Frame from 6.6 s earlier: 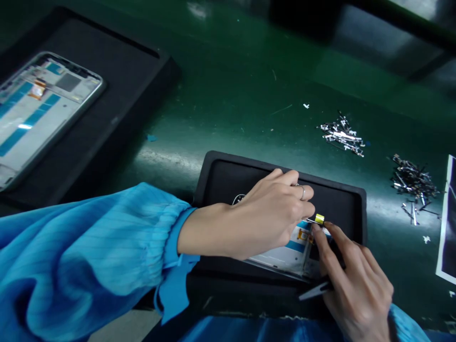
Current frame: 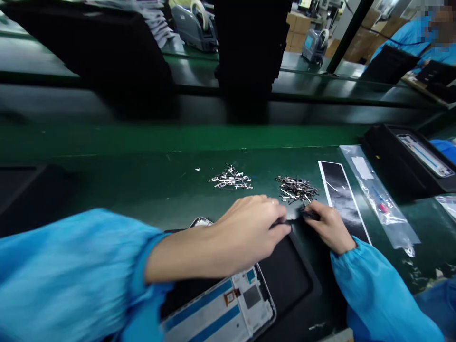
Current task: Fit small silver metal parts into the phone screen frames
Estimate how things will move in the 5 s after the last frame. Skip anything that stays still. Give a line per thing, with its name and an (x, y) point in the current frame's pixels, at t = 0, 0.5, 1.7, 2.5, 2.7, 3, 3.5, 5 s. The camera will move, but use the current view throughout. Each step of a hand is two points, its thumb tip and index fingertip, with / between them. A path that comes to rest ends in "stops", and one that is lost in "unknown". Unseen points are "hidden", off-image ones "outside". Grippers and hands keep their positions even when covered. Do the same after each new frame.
black tweezers: (311, 214) (339, 218) (391, 303) (404, 330) (412, 341) outside outside hidden
small silver metal strip: (298, 213) (313, 207) (326, 267) (333, 291) (330, 298) (335, 303) (338, 305) (153, 243)
left hand: (288, 225)/(286, 230) (313, 205)/(316, 208) (324, 252)/(331, 260) (339, 298)/(342, 309) (338, 300)/(337, 311) (345, 308)/(341, 320) (349, 311)/(343, 321) (143, 250)/(151, 256)
right hand: (301, 213)/(308, 219) (314, 209)/(313, 213) (331, 296)/(325, 292) (336, 316)/(333, 317) (343, 331)/(334, 330) (353, 340)/(338, 331) (353, 340)/(340, 335) unknown

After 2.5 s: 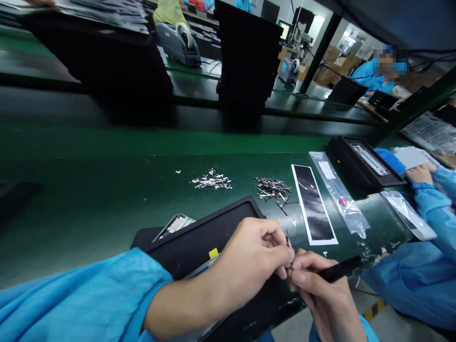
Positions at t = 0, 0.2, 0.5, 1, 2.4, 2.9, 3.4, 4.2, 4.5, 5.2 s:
black tweezers: (335, 272) (338, 276) (343, 280) (344, 280) hidden hidden (231, 322) (208, 318) (209, 318) (206, 321)
small silver metal strip: (289, 255) (287, 259) (289, 261) (291, 262) (132, 229) hidden hidden hidden hidden hidden
left hand: (292, 257)/(292, 261) (290, 257)/(288, 263) (295, 261)/(290, 267) (297, 263)/(291, 268) (121, 235)/(129, 242) (188, 273)/(197, 281) (202, 270)/(204, 280) (192, 262)/(197, 275) stops
right hand: (291, 273)/(291, 277) (295, 281)/(291, 286) (300, 283)/(293, 284) (300, 284)/(294, 288) unknown

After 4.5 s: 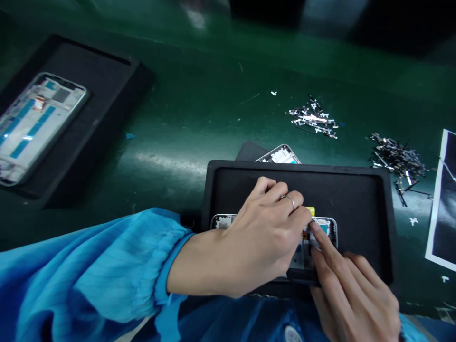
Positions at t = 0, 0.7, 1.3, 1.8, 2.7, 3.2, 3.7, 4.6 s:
black tweezers: (304, 276) (304, 279) (304, 280) (306, 282) (307, 273) (307, 274) (306, 281) (286, 277)
left hand: (301, 220)/(299, 231) (305, 220)/(299, 231) (304, 220)/(300, 227) (303, 224)/(296, 233) (298, 228)/(296, 229) (292, 211)/(283, 230) (277, 213)/(282, 229) (285, 210)/(278, 220)
right hand: (315, 273)/(305, 258) (315, 272)/(307, 256) (317, 270)/(308, 255) (322, 275)/(308, 258) (321, 270)/(308, 253) (318, 267)/(307, 253) (315, 270)/(304, 254) (302, 268)/(293, 255)

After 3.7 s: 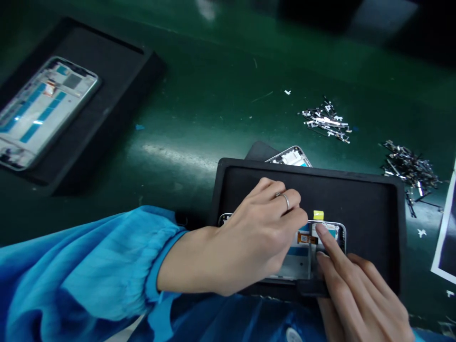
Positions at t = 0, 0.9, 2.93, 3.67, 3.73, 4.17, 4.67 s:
phone screen frame with blue strips: (291, 158) (291, 158) (291, 158) (292, 217) (292, 221) (302, 234) (306, 236)
flat black foam pad: (261, 152) (261, 152) (261, 152) (284, 241) (285, 241) (288, 240) (278, 240)
black tweezers: (312, 287) (291, 282) (398, 305) (371, 287) (370, 285) (368, 289) (364, 292)
left hand: (287, 217)/(290, 232) (294, 214)/(286, 224) unknown
right hand: (322, 277)/(311, 259) (308, 274)/(299, 259) (375, 288)/(375, 270) (358, 276)/(376, 255) (358, 276)/(376, 255) (356, 277)/(375, 257) (353, 279)/(369, 258)

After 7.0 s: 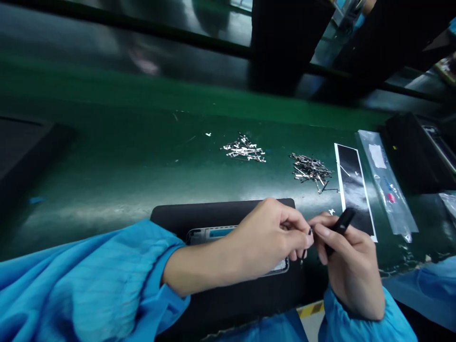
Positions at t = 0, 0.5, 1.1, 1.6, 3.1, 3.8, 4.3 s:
black tweezers: (340, 228) (332, 235) (331, 238) (338, 242) (312, 243) (303, 259) (275, 270)
small silver metal strip: (307, 243) (300, 257) (302, 249) (292, 254) (283, 249) hidden hidden
left hand: (315, 241)/(317, 253) (305, 258)/(305, 270) (299, 257)/(301, 275) (296, 253)/(290, 272) (309, 262)/(327, 269) (255, 224)/(255, 233) (261, 224)/(258, 233)
right hand: (318, 226)/(313, 228) (309, 237)/(307, 242) (309, 240)/(307, 245) (310, 243)/(307, 240) (286, 258)/(288, 261) (290, 254)/(283, 249) (279, 266)/(271, 245)

